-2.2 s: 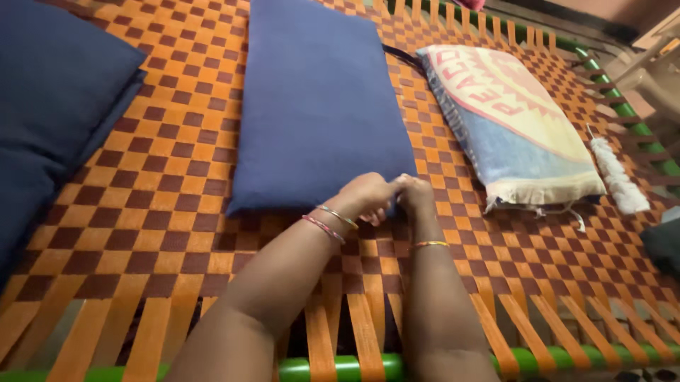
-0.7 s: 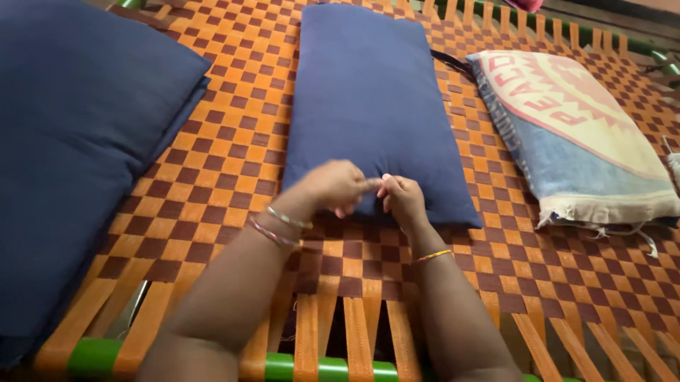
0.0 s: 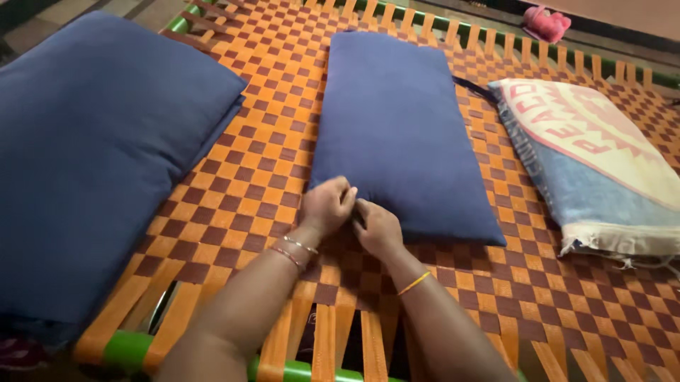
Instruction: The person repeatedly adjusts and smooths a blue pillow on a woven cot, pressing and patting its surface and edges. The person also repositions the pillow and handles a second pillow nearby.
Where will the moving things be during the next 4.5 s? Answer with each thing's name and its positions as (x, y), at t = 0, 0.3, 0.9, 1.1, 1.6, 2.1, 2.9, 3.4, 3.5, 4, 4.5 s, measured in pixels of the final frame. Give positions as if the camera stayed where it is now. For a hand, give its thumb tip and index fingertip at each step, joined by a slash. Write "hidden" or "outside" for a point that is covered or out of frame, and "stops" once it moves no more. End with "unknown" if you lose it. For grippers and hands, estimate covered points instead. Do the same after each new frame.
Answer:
small blue pillow with ties: (395, 133) (402, 132) (375, 154) (368, 153) (350, 151) (362, 151) (366, 157) (362, 154) (362, 149) (366, 150) (365, 157)
left hand: (354, 190)/(344, 194) (339, 150)/(305, 144) (478, 275)/(462, 280) (475, 204)/(468, 214) (466, 206)/(456, 219) (453, 177)/(428, 203) (345, 173)/(327, 201) (332, 178)/(322, 189) (313, 151)/(301, 165) (263, 141)/(260, 165) (247, 145)/(243, 158)
right hand: (350, 215)/(351, 208) (410, 217)/(410, 237) (533, 197)/(521, 202) (528, 200)/(513, 216) (492, 210)/(484, 229) (460, 200)/(455, 221) (401, 198)/(409, 220) (336, 184)/(347, 193) (336, 186)/(347, 196) (305, 173)/(322, 179) (266, 172)/(277, 176)

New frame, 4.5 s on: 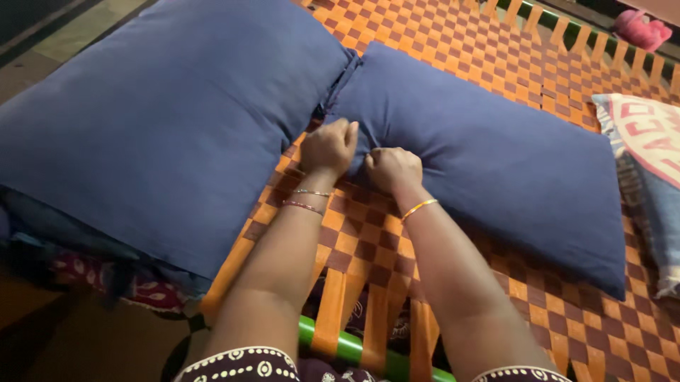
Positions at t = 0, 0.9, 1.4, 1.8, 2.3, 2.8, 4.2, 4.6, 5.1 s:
small blue pillow with ties: (483, 157) (466, 135) (475, 150) (468, 178) (462, 177) (472, 168) (432, 165) (441, 158) (474, 163)
left hand: (356, 125)/(345, 137) (339, 118)/(331, 130) (402, 193)/(413, 158) (442, 230)/(454, 210) (570, 208)/(533, 243) (541, 233)/(513, 242) (634, 261)/(607, 260) (602, 240)/(570, 249) (537, 217)/(497, 219)
right hand: (367, 156)/(374, 161) (358, 175)/(361, 136) (460, 191)/(453, 174) (486, 252)/(477, 231) (515, 212)/(515, 231) (600, 216)/(576, 236) (632, 250)/(623, 262) (645, 230)/(619, 246) (586, 211)/(569, 229)

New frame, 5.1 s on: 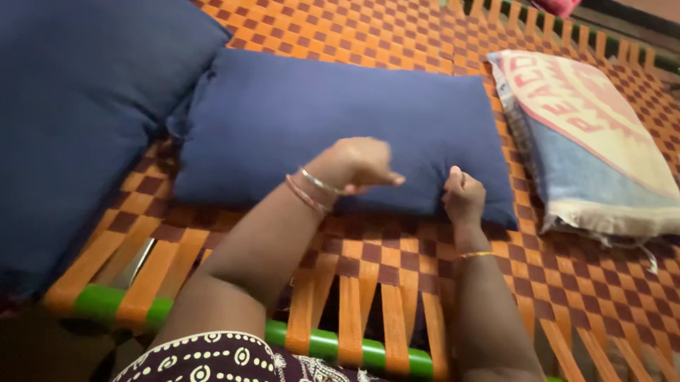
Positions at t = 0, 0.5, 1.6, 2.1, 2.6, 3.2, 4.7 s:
small blue pillow with ties: (345, 133) (336, 128) (315, 137) (336, 133) (359, 128) (383, 131) (385, 132)
left hand: (398, 176)/(365, 184) (352, 185)/(340, 186) (213, 134)/(197, 117) (260, 165)/(228, 142) (295, 163)/(284, 171) (303, 167)/(295, 188) (420, 189)/(390, 221)
right hand: (455, 167)/(446, 187) (378, 168)/(385, 182) (263, 222)/(259, 168) (419, 167)/(395, 133) (397, 185)/(401, 174) (306, 195)/(312, 215) (442, 212)/(442, 229)

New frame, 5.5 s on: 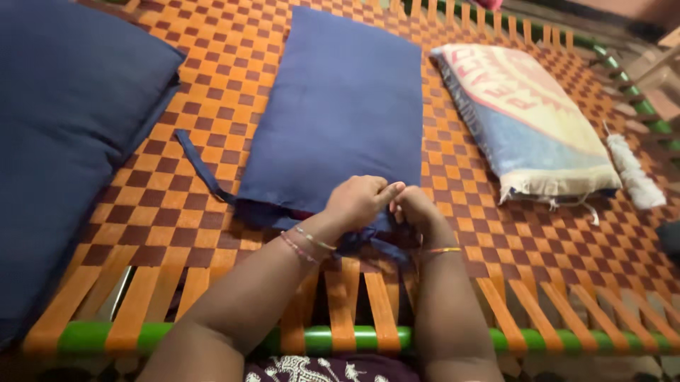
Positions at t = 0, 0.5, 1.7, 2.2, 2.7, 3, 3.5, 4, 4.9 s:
small blue pillow with ties: (340, 119) (328, 117) (334, 117) (327, 116) (331, 118) (331, 117) (333, 111) (338, 109) (328, 111)
left hand: (401, 182)/(385, 201) (336, 149)/(324, 183) (301, 155)/(286, 169) (339, 159)/(328, 180) (382, 171)/(365, 194) (381, 175)/(358, 197) (411, 195)/(393, 209) (352, 161)/(336, 187) (276, 133)/(266, 161)
right hand: (395, 200)/(394, 207) (343, 201)/(350, 217) (285, 194)/(299, 198) (330, 198)/(337, 202) (365, 190)/(368, 203) (411, 188)/(409, 204) (402, 193)/(398, 203) (391, 188)/(395, 203) (312, 188)/(322, 193)

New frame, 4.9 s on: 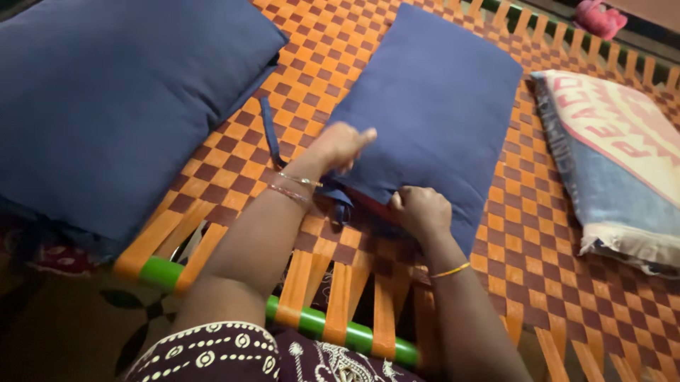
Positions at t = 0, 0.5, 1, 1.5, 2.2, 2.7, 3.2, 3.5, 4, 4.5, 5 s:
small blue pillow with ties: (430, 122) (426, 117) (434, 117) (428, 103) (431, 131) (393, 165) (397, 169) (395, 163) (418, 160) stops
left hand: (372, 132)/(354, 156) (335, 120)/(314, 100) (399, 200)/(405, 188) (411, 144)/(420, 135) (452, 205)/(445, 207) (533, 229)/(510, 225) (511, 233)/(487, 238) (479, 238)/(451, 237) (436, 224)/(410, 219) (344, 193)/(327, 195) (297, 128)/(284, 149)
right hand: (395, 193)/(402, 200) (376, 208)/(383, 195) (487, 203)/(482, 200) (422, 195)/(423, 209) (518, 224)/(520, 224) (591, 215)/(577, 229) (541, 216)/(536, 237) (493, 209)/(491, 226) (430, 209)/(435, 218) (367, 200)/(381, 208) (362, 198)/(376, 204)

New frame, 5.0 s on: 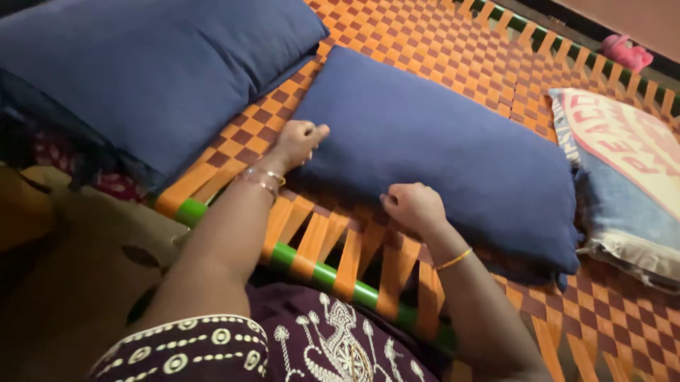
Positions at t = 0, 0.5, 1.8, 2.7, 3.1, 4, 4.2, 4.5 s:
small blue pillow with ties: (436, 159) (438, 166) (419, 156) (416, 164) (424, 164) (486, 80) (450, 118) (447, 152)
left hand: (329, 127)/(315, 145) (316, 148)/(307, 152) (385, 156)/(384, 132) (425, 139)/(418, 113) (388, 106)/(359, 81) outside (317, 5)/(312, 6) (338, 98)/(321, 93)
right hand: (382, 194)/(394, 201) (338, 198)/(327, 163) (430, 182)/(431, 170) (460, 179)/(485, 161) (547, 204)/(579, 215) (626, 209)/(594, 199) (641, 213)/(605, 193) (612, 236)/(588, 226)

